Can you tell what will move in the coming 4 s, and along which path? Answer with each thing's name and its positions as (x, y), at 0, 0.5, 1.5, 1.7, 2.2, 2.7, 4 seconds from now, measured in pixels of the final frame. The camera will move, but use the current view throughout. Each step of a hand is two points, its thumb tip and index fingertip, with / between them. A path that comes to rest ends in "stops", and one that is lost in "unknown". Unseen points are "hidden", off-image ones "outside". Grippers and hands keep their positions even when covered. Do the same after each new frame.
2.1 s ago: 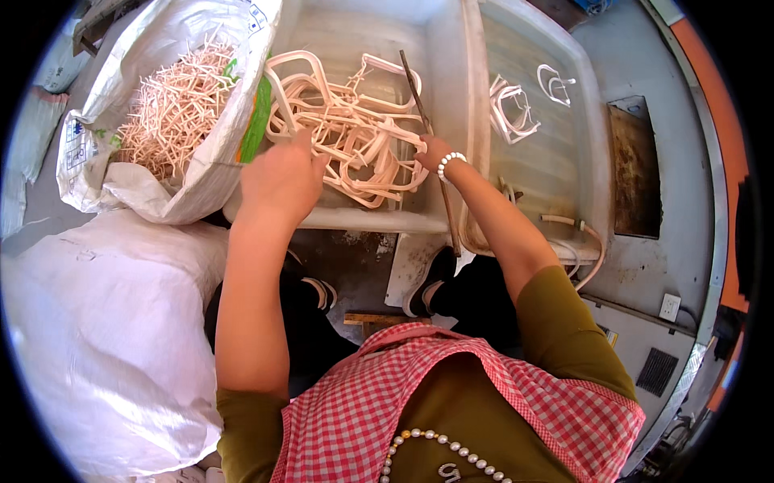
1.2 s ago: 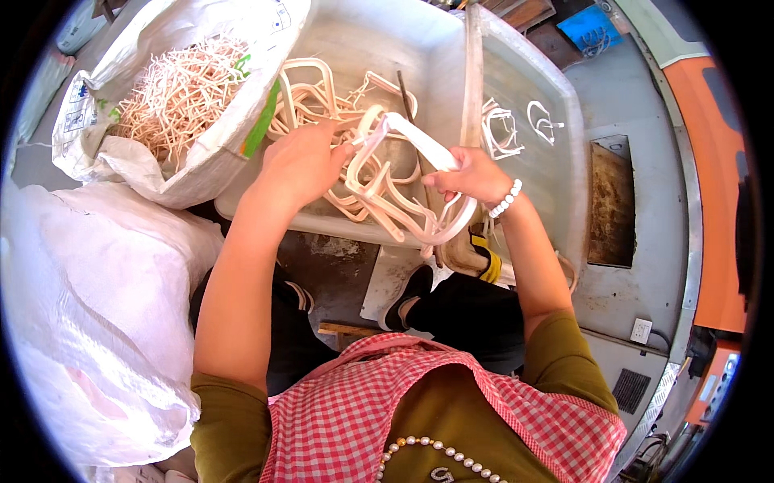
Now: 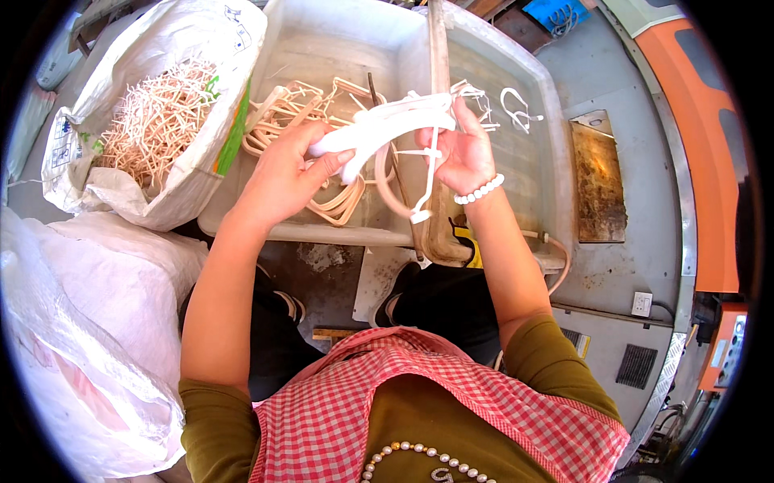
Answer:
bunch of pale pink plastic handles: (389, 135) (346, 153) (339, 146) (361, 141) (322, 148) (332, 165) (363, 158)
left hand: (345, 158)/(338, 139) (302, 119)/(300, 132) (262, 109)/(283, 118) (316, 148)/(322, 163) (239, 138)/(281, 154) (209, 89)/(243, 86) (269, 114)/(295, 126)
right hand: (458, 99)/(426, 101) (436, 130)/(421, 123) (428, 144)/(422, 132) (449, 130)/(443, 114) (415, 173)/(401, 153) (419, 184)/(397, 174) (436, 119)/(409, 117)

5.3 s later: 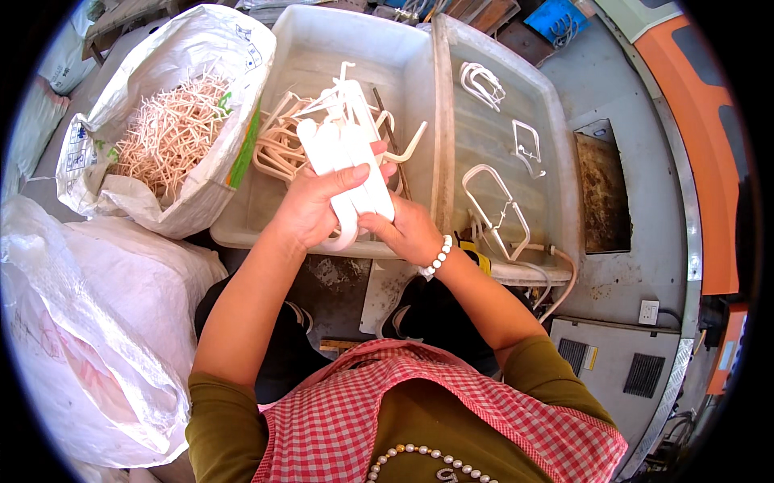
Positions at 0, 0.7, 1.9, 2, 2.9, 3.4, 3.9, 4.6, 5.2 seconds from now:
bunch of pale pink plastic handles: (345, 163) (354, 180) (273, 179) (272, 178) (307, 191) (312, 194) (317, 194) (313, 187) (321, 194)
pair of pale pink U-shaped plastic handles: hidden hidden (381, 149) (381, 149) (379, 164) (454, 171) (498, 232) (504, 119) (403, 159)
left hand: (365, 165)/(374, 147) (396, 230)/(394, 209) (275, 142)/(280, 143) (272, 141)/(278, 142) (316, 152)/(320, 156) (320, 156)/(331, 155) (321, 146)/(341, 154) (304, 135)/(316, 135) (328, 145)/(330, 142)
right hand: (362, 221)/(365, 203) (437, 122)/(416, 131) (376, 176)/(368, 142) (378, 181)/(367, 144) (381, 185)/(395, 171) (491, 152)/(478, 154) (574, 198)/(558, 188) (526, 149)/(510, 156) (421, 180)/(437, 195)

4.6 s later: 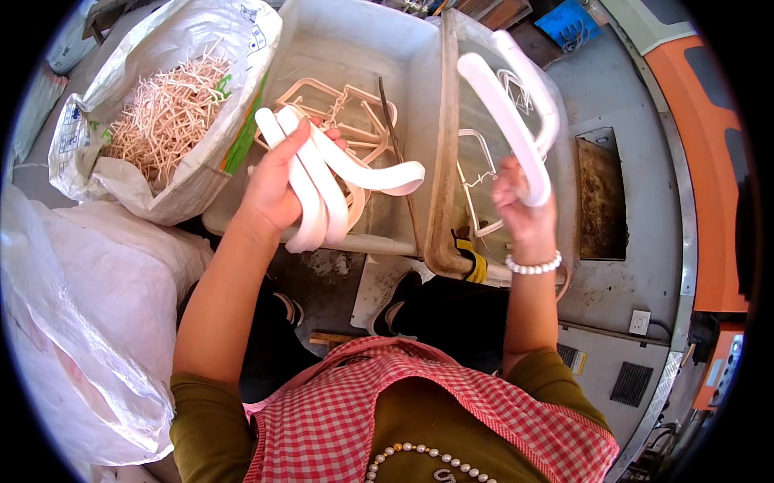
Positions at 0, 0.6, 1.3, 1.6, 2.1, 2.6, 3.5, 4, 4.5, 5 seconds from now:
bunch of pale pink plastic handles: (312, 179) (320, 186) (329, 190) (339, 190) (304, 182) (269, 157) (301, 169) (293, 182) (288, 184) (281, 178)
pair of pale pink U-shaped plastic handles: (514, 121) (407, 154) (394, 197) (386, 181) (431, 180) (455, 191) (440, 191) (429, 183) (434, 154) (402, 175)
left hand: (306, 123)/(318, 124) (331, 135)/(333, 133) (349, 152)/(347, 142) (371, 180)/(370, 159) (334, 154)/(332, 140) (272, 116)/(276, 104) (326, 140)/(336, 131) (323, 138)/(327, 135) (295, 134)/(310, 129) (281, 116)/(296, 117)
right hand: (535, 153)/(518, 159) (425, 177)/(439, 193) (418, 184)/(388, 170) (379, 211)/(376, 186) (445, 183)/(441, 175) (506, 162)/(487, 152) (497, 185)/(459, 160) (481, 199)/(462, 162) (430, 251)/(429, 218) (391, 265)/(372, 248)

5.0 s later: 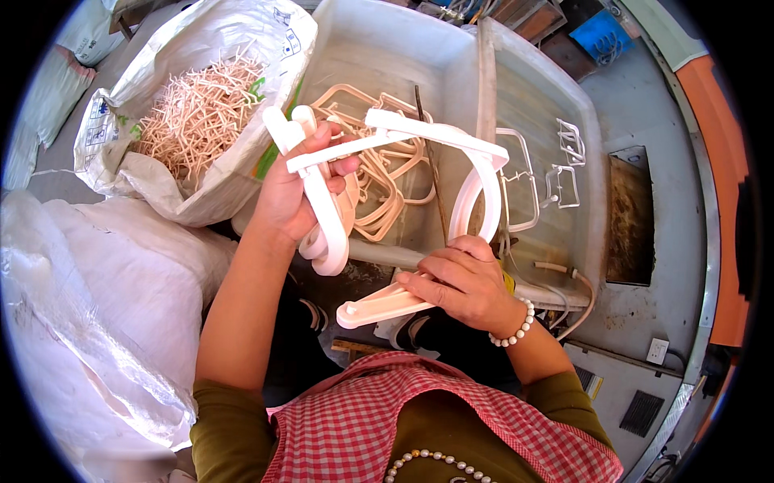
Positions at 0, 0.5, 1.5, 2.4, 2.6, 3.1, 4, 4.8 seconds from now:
bunch of pale pink plastic handles: (317, 193) (316, 193) (312, 182) (344, 200) (352, 202) (322, 199) (328, 196) (345, 204)
pair of pale pink U-shaped plastic handles: (441, 199) (441, 199) (448, 216) (395, 250) (393, 257) (438, 233) (458, 225) (450, 233)
left hand: (318, 129)/(334, 130) (322, 128)/(336, 130) (352, 145)/(341, 142) (373, 156)/(379, 151) (387, 165)/(389, 158) (350, 148)/(346, 144) (347, 141)/(352, 141) (362, 149)/(387, 156)
right hand: (423, 289)/(406, 272) (426, 281)/(407, 264) (484, 227)/(467, 202) (442, 215)/(424, 202) (425, 231)/(410, 216) (494, 205)/(475, 189) (531, 200)/(510, 197) (536, 190)/(506, 180)

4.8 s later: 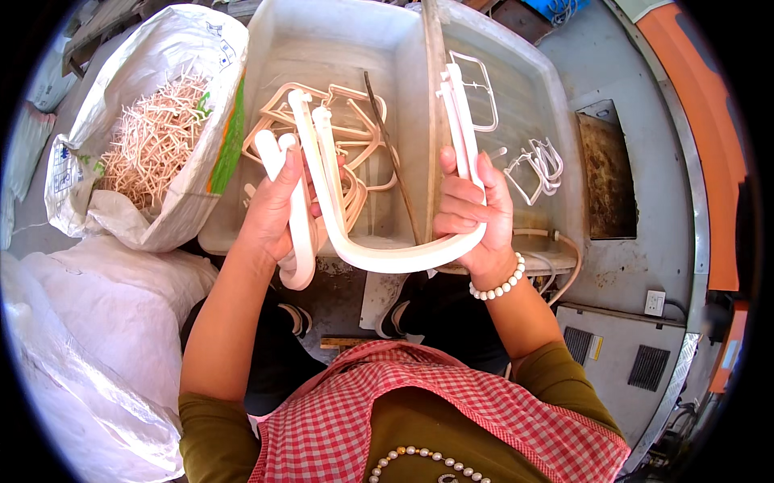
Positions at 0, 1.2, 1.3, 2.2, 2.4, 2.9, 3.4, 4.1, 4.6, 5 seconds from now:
bunch of pale pink plastic handles: (290, 205) (278, 191) (275, 191) (297, 196) (316, 202) (303, 196) (201, 162) (193, 173) (274, 186) (276, 172)
pair of pale pink U-shaped plastic handles: (399, 217) (378, 229) (379, 227) (357, 179) (345, 187) (332, 181) hidden hidden hidden hidden
pale pink molded plastic handle pair: hidden hidden hidden hidden hidden hidden (322, 168) (327, 156) (357, 143) (316, 151)
thin plastic sprue: hidden hidden hidden hidden hidden hidden hidden hidden (360, 75) (353, 105)
left hand: (296, 148)/(327, 149) (300, 180)/(306, 166) (303, 192)/(305, 172) (314, 153)/(329, 142) (340, 182)/(353, 163) (329, 173)/(335, 157) (194, 113)/(200, 103) (181, 120)/(191, 113) (275, 148)/(290, 130) (319, 175)/(321, 145)
right hand: (486, 158)/(450, 152) (458, 163)/(417, 157) (461, 167)/(420, 157) (361, 218)/(359, 196) (343, 235)/(343, 205) (326, 243)/(327, 203) (338, 177)/(340, 172) (379, 119)/(375, 143) (426, 135)/(402, 156) (368, 112)/(349, 129)

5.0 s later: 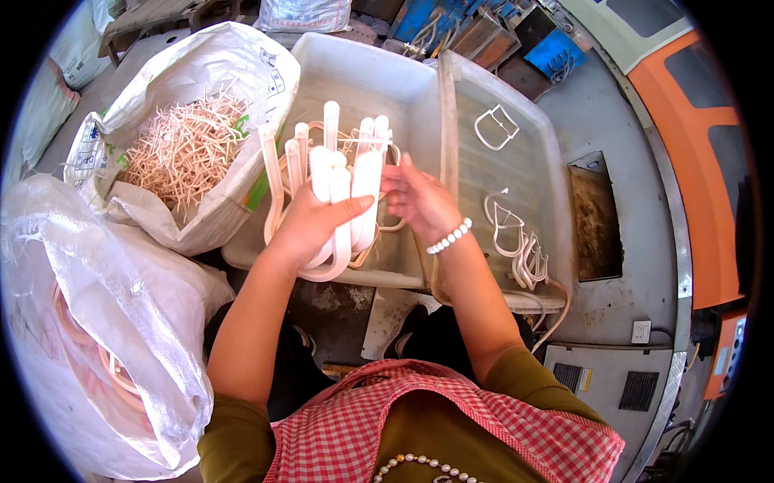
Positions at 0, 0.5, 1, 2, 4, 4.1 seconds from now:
bunch of pale pink plastic handles: (333, 193) (308, 204) (329, 208) (319, 206) (419, 366) (421, 365)
pale pink molded plastic handle pair: (369, 181) (352, 192) (363, 199) (346, 187) hidden hidden
thin plastic sprue: (392, 149) (386, 188) (415, 123) (583, 52) hidden hidden
left hand: (372, 199)/(371, 178) (374, 227)/(369, 211) (365, 201)/(361, 179) (344, 176)/(340, 162) (422, 417)/(442, 385) (427, 420)/(447, 387)
right hand: (405, 157)/(387, 169) (392, 194)/(390, 188) (425, 166)/(432, 152) (656, 103)/(640, 60) (401, 320)/(386, 301) (404, 309)/(390, 293)

